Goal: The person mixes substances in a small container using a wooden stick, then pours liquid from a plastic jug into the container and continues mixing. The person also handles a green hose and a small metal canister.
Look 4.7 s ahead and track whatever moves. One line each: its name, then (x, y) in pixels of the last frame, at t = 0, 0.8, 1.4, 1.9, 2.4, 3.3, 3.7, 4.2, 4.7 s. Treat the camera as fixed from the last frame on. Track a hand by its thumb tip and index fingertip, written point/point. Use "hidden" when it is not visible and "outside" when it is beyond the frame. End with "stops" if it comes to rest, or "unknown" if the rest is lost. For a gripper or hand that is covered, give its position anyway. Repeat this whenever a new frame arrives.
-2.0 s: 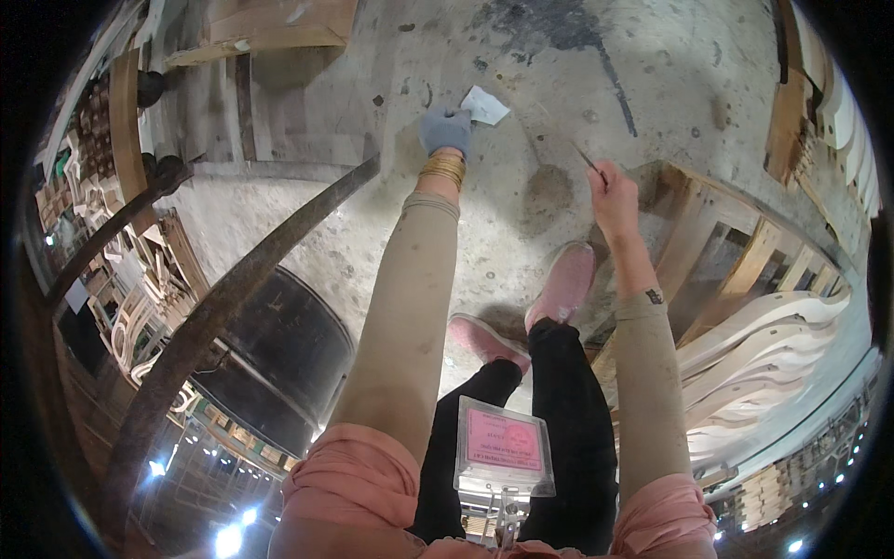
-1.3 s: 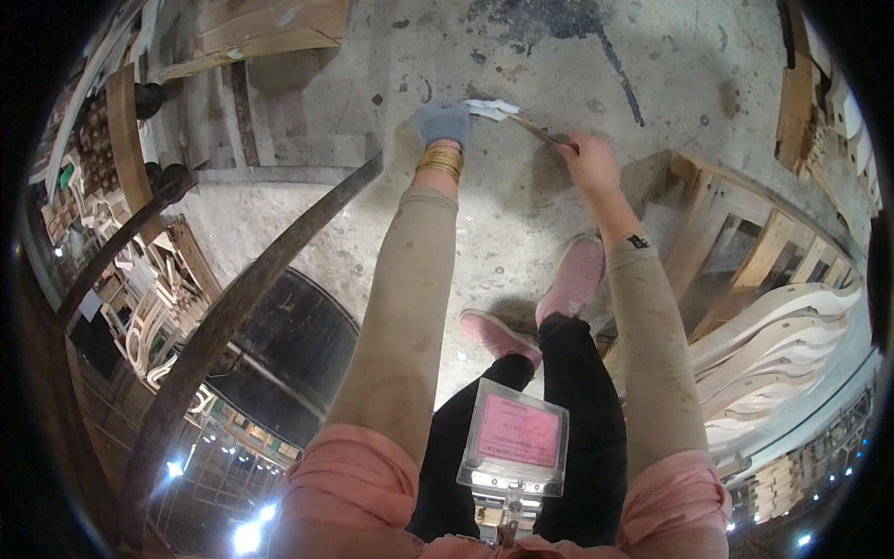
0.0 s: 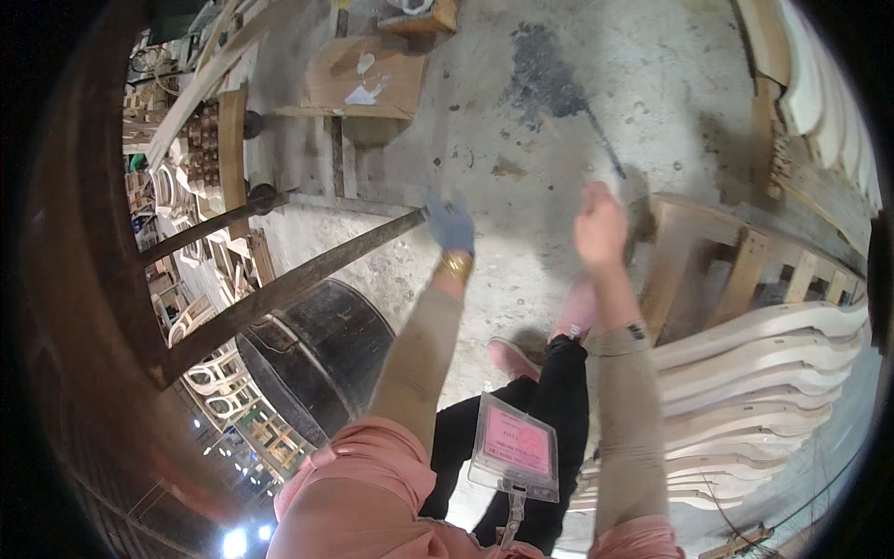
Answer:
small metal can of white glue on a wooden base: hidden (141, 335) (220, 467) outside (343, 556) (215, 440) (183, 378) (150, 327) (133, 271)
thin wooden stick: (583, 170) (64, 430) (134, 439) (281, 444) (277, 476) hidden hidden hidden hidden
left hand: (458, 193)/(431, 185) (203, 409)/(221, 415) (262, 505)/(263, 488) outside (356, 556)/(357, 554) (228, 445)/(227, 443) (192, 382)/(192, 380) (158, 333)/(158, 331) (138, 277)/(138, 275)
right hand: (587, 191)/(589, 188) (175, 523)/(182, 501) (152, 458)/(166, 452) (286, 455)/(290, 450) (278, 477)/(282, 473) (224, 376)/(228, 373) (190, 346)/(193, 344) (164, 280)/(166, 278) (157, 246)/(158, 246)

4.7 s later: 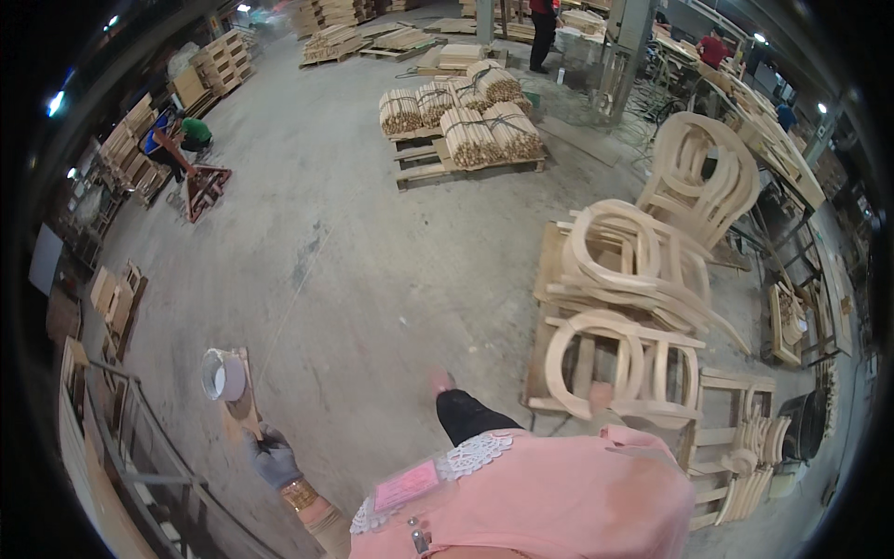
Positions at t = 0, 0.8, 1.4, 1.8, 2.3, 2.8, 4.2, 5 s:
small metal can of white glue on a wooden base: (225, 377) (234, 125) (275, 61) (337, 27) (387, 14) (449, 11) (536, 87) (534, 86)
thin wooden stick: hidden hidden hidden hidden hidden (436, 39) (541, 72) (544, 86)
left hand: (242, 431)/(248, 423) (233, 145)/(235, 147) (269, 73)/(270, 74) (328, 34)/(331, 35) (377, 17)/(379, 18) (436, 12)/(438, 14) (528, 88)/(527, 89) (511, 85)/(514, 86)
right hand: (590, 386)/(592, 389) (417, 143)/(420, 150) (375, 70)/(374, 73) (391, 91)/(391, 96) (416, 39)/(415, 41) (434, 43)/(432, 43) (539, 76)/(537, 78) (539, 89)/(540, 92)

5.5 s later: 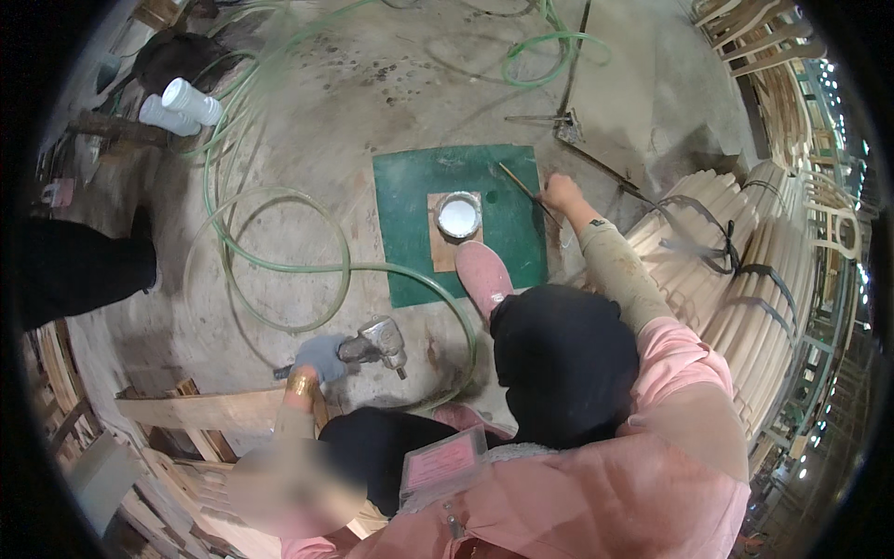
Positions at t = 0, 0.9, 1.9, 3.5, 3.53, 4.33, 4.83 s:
pneumatic drill: (369, 344) (328, 200) (595, 187) (548, 223) (545, 226) (499, 207) (508, 204)
green air hose: (279, 263) (249, 267) (325, 270) (355, 292) (355, 293) (366, 302) (378, 299)
metal mixing rod: hidden (492, 167) (506, 223) (512, 207) (509, 209) (453, 218) (461, 216)
left hand: (355, 369)/(348, 348) (358, 252)/(340, 252) (519, 240)/(523, 237) (502, 200)/(505, 211) (481, 203)/(486, 214) (517, 162)/(500, 173) (521, 165)/(506, 172)
right hand: (541, 192)/(549, 188) (499, 163)/(503, 167) (573, 221)/(566, 223) (542, 264)/(529, 270) (523, 266)/(512, 273) (502, 221)/(501, 224) (520, 218)/(515, 226)

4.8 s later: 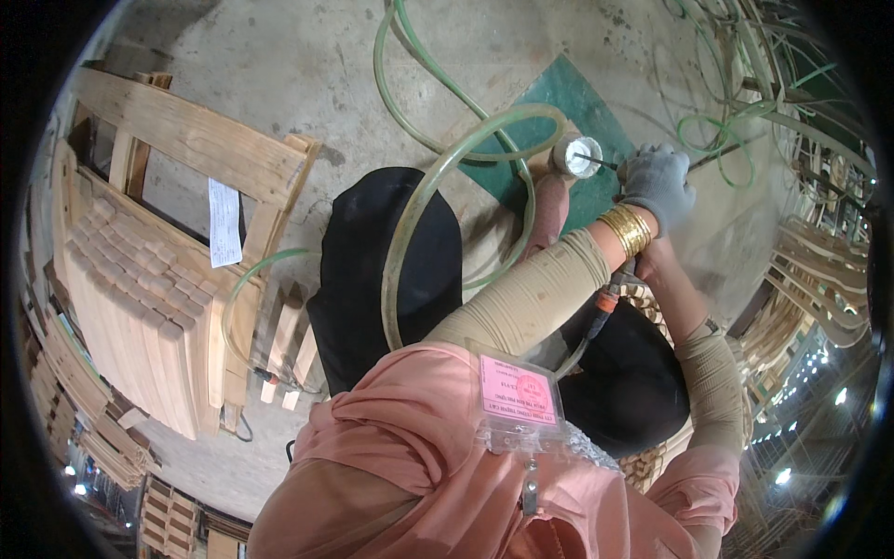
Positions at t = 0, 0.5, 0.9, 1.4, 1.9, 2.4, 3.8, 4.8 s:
pneumatic drill: (636, 189) (636, 191) (637, 187) (640, 185) (628, 183) (626, 182) (627, 170) (634, 174)
green air hose: (457, 148) (454, 151) (452, 146) (462, 146) (447, 148) (443, 148) (436, 137) (472, 166)
left hand: (688, 184)/(677, 177) (690, 189)/(679, 180) (692, 186)/(682, 177) (693, 187)/(686, 173) (688, 187)/(680, 171) (688, 186)/(680, 172) (682, 160)/(674, 150) (687, 177)/(680, 161)

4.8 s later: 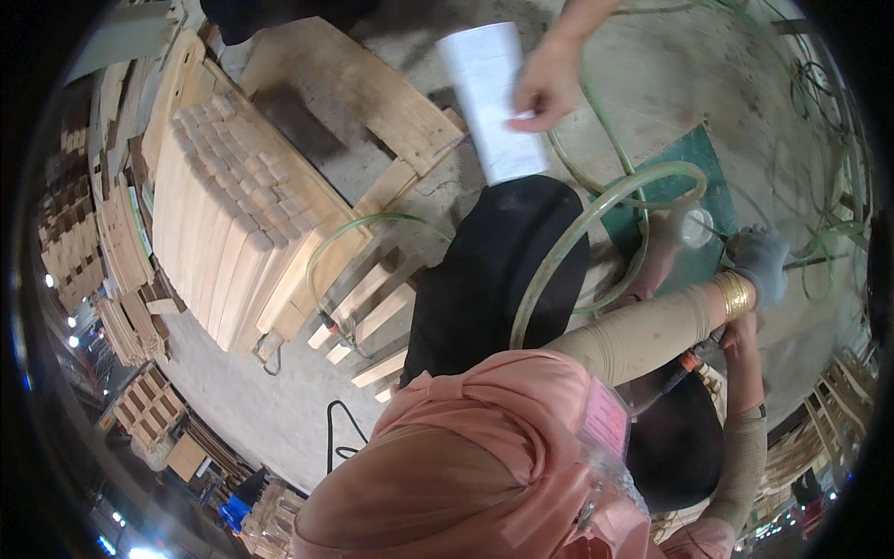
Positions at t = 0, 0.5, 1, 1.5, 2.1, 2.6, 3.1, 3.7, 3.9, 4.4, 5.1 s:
green air hose: (603, 201) (586, 180) (603, 163) (596, 162) stops
right hand: (724, 284)/(722, 272) (733, 280)/(722, 271) (735, 272)/(720, 268) (736, 270)/(721, 266) (734, 274)/(720, 269) (729, 267)/(719, 258) (720, 277)/(717, 266) (737, 273)/(719, 271) stops

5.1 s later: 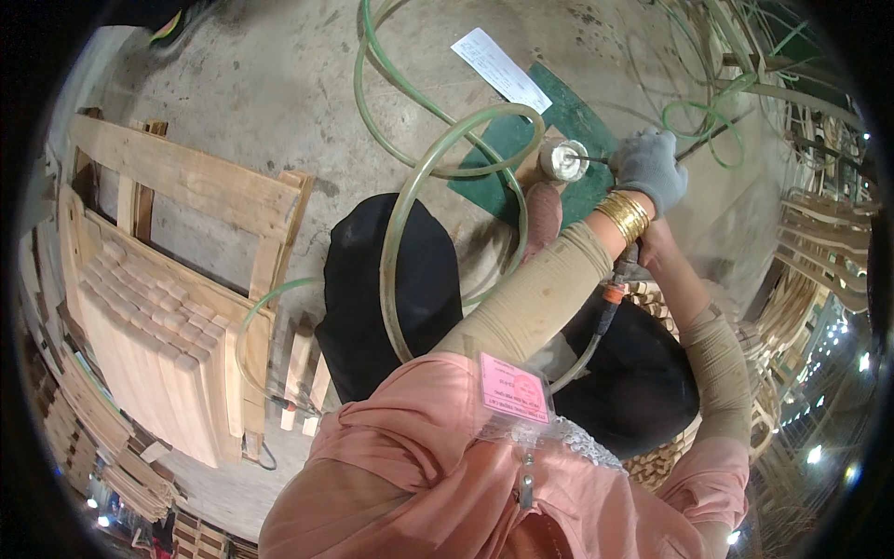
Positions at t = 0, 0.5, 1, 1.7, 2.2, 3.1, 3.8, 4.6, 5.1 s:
pneumatic drill: (623, 170) (618, 170) (622, 174) (628, 176) (648, 182) (625, 174) stops
green air hose: (439, 144) (437, 148) (440, 154) (441, 149) (461, 147) (440, 155) stops
metal mixing rod: (590, 158) (582, 157) (586, 164) (594, 167) (613, 170) (587, 161) (590, 168) stops
right hand: (626, 189)/(611, 190) (624, 186)/(605, 189) (628, 192)/(609, 197) (628, 204)/(618, 197) (638, 207)/(626, 205) (627, 195)/(611, 195) (628, 203)/(615, 208) stops

